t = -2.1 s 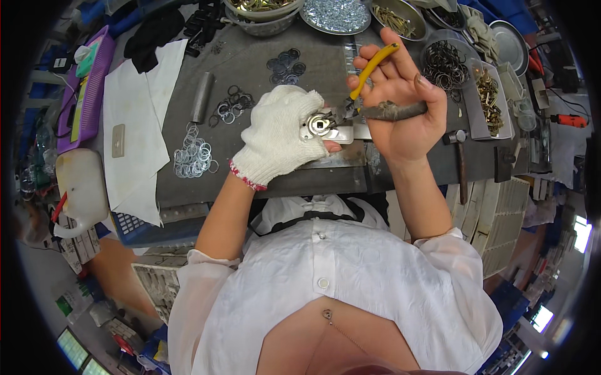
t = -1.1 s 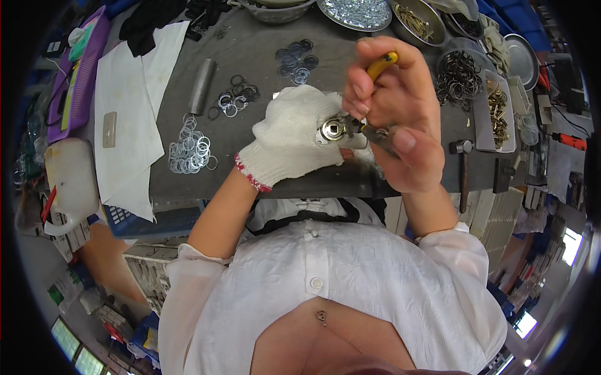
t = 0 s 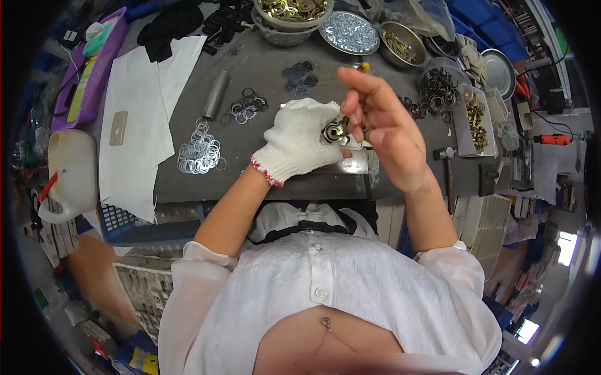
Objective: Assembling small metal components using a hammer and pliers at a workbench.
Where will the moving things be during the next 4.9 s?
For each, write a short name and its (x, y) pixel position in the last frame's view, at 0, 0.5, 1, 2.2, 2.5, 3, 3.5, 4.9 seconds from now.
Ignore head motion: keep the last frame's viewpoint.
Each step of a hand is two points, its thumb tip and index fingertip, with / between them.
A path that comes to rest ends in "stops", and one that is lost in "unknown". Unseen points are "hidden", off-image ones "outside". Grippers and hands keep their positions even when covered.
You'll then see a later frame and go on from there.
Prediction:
yellow-handled pliers: (357, 114) (397, 133) (421, 161) (434, 164) (434, 163) (443, 160) (432, 162) (437, 176)
silver retaining ring: hidden hidden hidden hidden hidden (225, 163) hidden (251, 175)
left hand: (347, 154)/(334, 126) (339, 151)/(329, 120) (276, 131)/(261, 90) (211, 164)/(207, 159) (193, 174)/(190, 169) (219, 163)/(217, 157) (225, 148)/(225, 136) (385, 208)/(400, 177)
right hand: (373, 138)/(341, 77) (433, 153)/(407, 107) (430, 165)/(417, 151) (471, 162)/(450, 149) (470, 159)/(449, 144) (479, 160)/(460, 143) (471, 153)/(453, 141) (452, 179)/(443, 166)

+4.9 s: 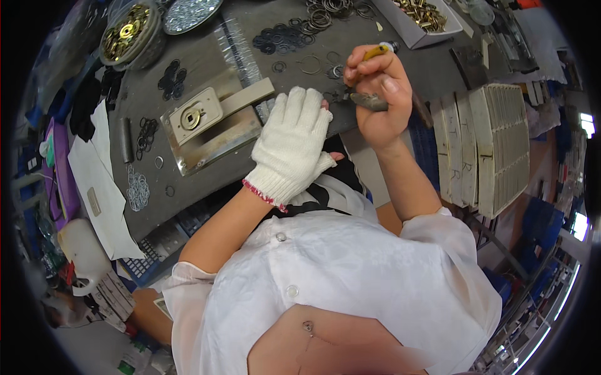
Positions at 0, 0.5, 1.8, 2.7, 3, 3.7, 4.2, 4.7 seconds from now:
yellow-handled pliers: (361, 89) (359, 95) (386, 81) (164, 173) (163, 173) (156, 176) (152, 182) (152, 181)
left hand: (332, 155)/(327, 111) (330, 158)/(330, 113) (333, 152)/(331, 113) (195, 215)/(176, 208) (201, 215)/(177, 203) (202, 215)/(178, 199) (200, 216)/(178, 201) (202, 215)/(181, 204)
right hand: (385, 82)/(364, 71) (375, 84)/(369, 86) (428, 61)/(408, 43) (146, 145)/(145, 143) (150, 130)/(137, 132) (143, 140)/(132, 153) (139, 162)/(123, 152) (142, 166)/(124, 147)

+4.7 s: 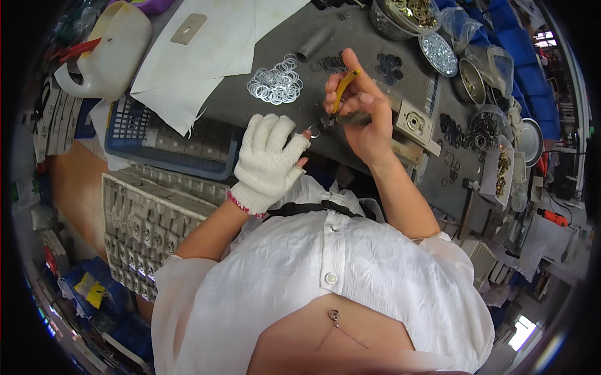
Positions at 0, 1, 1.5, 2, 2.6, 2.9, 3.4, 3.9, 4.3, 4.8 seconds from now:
yellow-handled pliers: (338, 105) (324, 97) (336, 102) (324, 104) (351, 106) (467, 132) (459, 122) (458, 119) (457, 119) (462, 130)
door handle assembly with brass hub: (420, 128) (420, 128) (420, 128) (420, 128) (420, 128) (420, 128) (418, 126) (414, 129) (414, 128) (406, 128)
silver retaining ring: (314, 131) (313, 129) (313, 130) (311, 131) (392, 125) (434, 124) (434, 122) (428, 119) (422, 120) (429, 119)
left hand: (301, 164)/(305, 139) (299, 163)/(308, 138) (301, 165)/(308, 140) (295, 164)/(300, 140) (270, 123)/(265, 96) (361, 104)/(349, 77) (401, 118)/(403, 98) (398, 121)/(403, 111) (405, 114)/(402, 103) (396, 110)/(399, 103)
right hand: (368, 95)/(341, 52) (347, 79)/(326, 45) (354, 95)/(326, 45) (333, 121)/(317, 59) (367, 121)/(331, 108) (487, 145)/(471, 102) (463, 142)/(453, 99) (477, 140)/(455, 88) (489, 133)/(465, 84) (484, 130)/(466, 133)

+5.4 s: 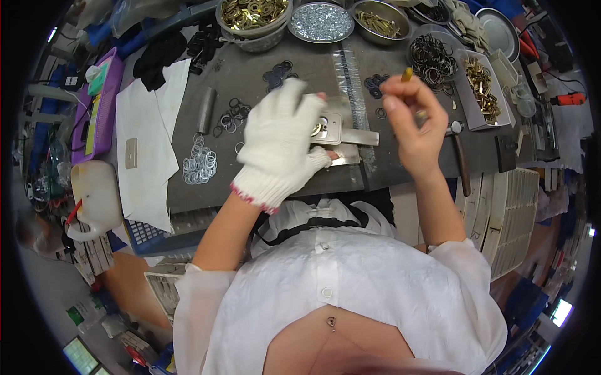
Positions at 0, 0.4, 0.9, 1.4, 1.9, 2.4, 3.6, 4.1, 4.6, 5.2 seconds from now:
yellow-handled pliers: (411, 98) (381, 105) (369, 150) (357, 123) (332, 153) (270, 232) (260, 216) (275, 215) (368, 162) (442, 143)
door handle assembly with brass hub: (331, 130) (315, 134) (280, 178) (267, 154) (245, 159) (198, 191) (176, 291) hidden hidden hidden
metal door lever: hidden hidden hidden hidden hidden hidden hidden hidden (157, 294) (311, 107)
left hand: (325, 145)/(314, 99) (331, 152)/(296, 123) (274, 189)/(252, 170) (271, 181)/(242, 143) (258, 185)/(225, 142) (214, 207)/(169, 189) (178, 288)/(177, 296) (167, 274)/(169, 281) (147, 301)/(144, 292) (285, 117)/(287, 115)
right hand: (388, 101)/(386, 91) (354, 108)/(361, 109) (331, 134)/(333, 139) (332, 109)/(335, 119) (293, 156)/(307, 156) (246, 226)/(256, 228) (251, 221)/(241, 215) (265, 219)/(257, 212) (340, 155)/(339, 146) (420, 139)/(420, 127)

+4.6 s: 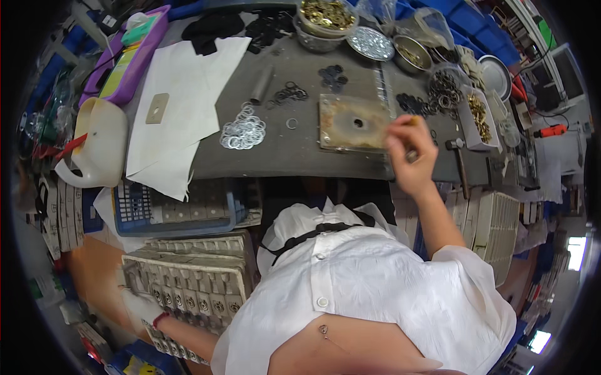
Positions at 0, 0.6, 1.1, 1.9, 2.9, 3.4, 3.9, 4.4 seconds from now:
yellow-handled pliers: (412, 145) (453, 148) (413, 117) (405, 115) (379, 111) (397, 118) (372, 112) (444, 114)
metal door lever: (133, 279) (367, 103) (386, 117) (384, 126) (370, 120) (378, 124) (367, 124) (380, 126)
left hand: (121, 285)/(119, 274) (346, 103)/(340, 106) (349, 122)/(362, 112) (355, 126)/(363, 110) (357, 131)/(357, 100) (360, 130)/(355, 116) (315, 128)/(309, 101) (154, 113)/(143, 108)
right hand: (390, 139)/(391, 131) (438, 144)/(438, 135) (408, 126)/(410, 119) (403, 129)/(402, 118) (363, 116)/(369, 122) (380, 121)/(382, 118) (355, 128)/(357, 112) (447, 96)/(449, 79)

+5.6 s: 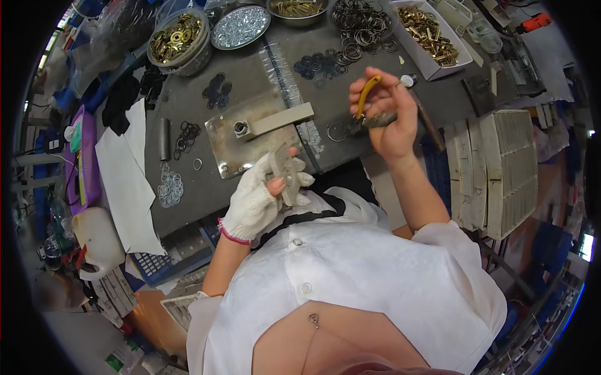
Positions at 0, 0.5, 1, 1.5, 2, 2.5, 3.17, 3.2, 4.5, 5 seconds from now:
yellow-handled pliers: (366, 111) (351, 117) (269, 152) (288, 167) (304, 148) (294, 116) (346, 79) (345, 74) (345, 84) (354, 110)
rectangular metal backplate: (285, 171) (261, 169) (273, 171) (285, 167) (260, 166) (247, 130) stops
dark coiled spring ring: (335, 133) (318, 143) (258, 188) (255, 188) (262, 174) (247, 132) (244, 128) stops
brass washer: hidden hidden hidden hidden hidden hidden hidden hidden (323, 94) (333, 116)
left hand: (281, 179)/(292, 149) (250, 165)/(254, 135) (286, 175)/(269, 142) (292, 181)/(294, 149) (268, 175)/(256, 149) (237, 135)/(235, 125) (188, 164)/(186, 160) (189, 170)/(186, 166) (185, 180)/(179, 174) (162, 182)/(158, 177)
right hand: (396, 82)/(369, 69) (384, 75)/(348, 72) (270, 126)/(248, 129) (324, 169)/(275, 111) (286, 156)/(270, 126) (280, 119)/(274, 103) (323, 83)/(322, 53) (322, 81)/(316, 55) (325, 98)/(308, 83) (336, 122)/(337, 116)

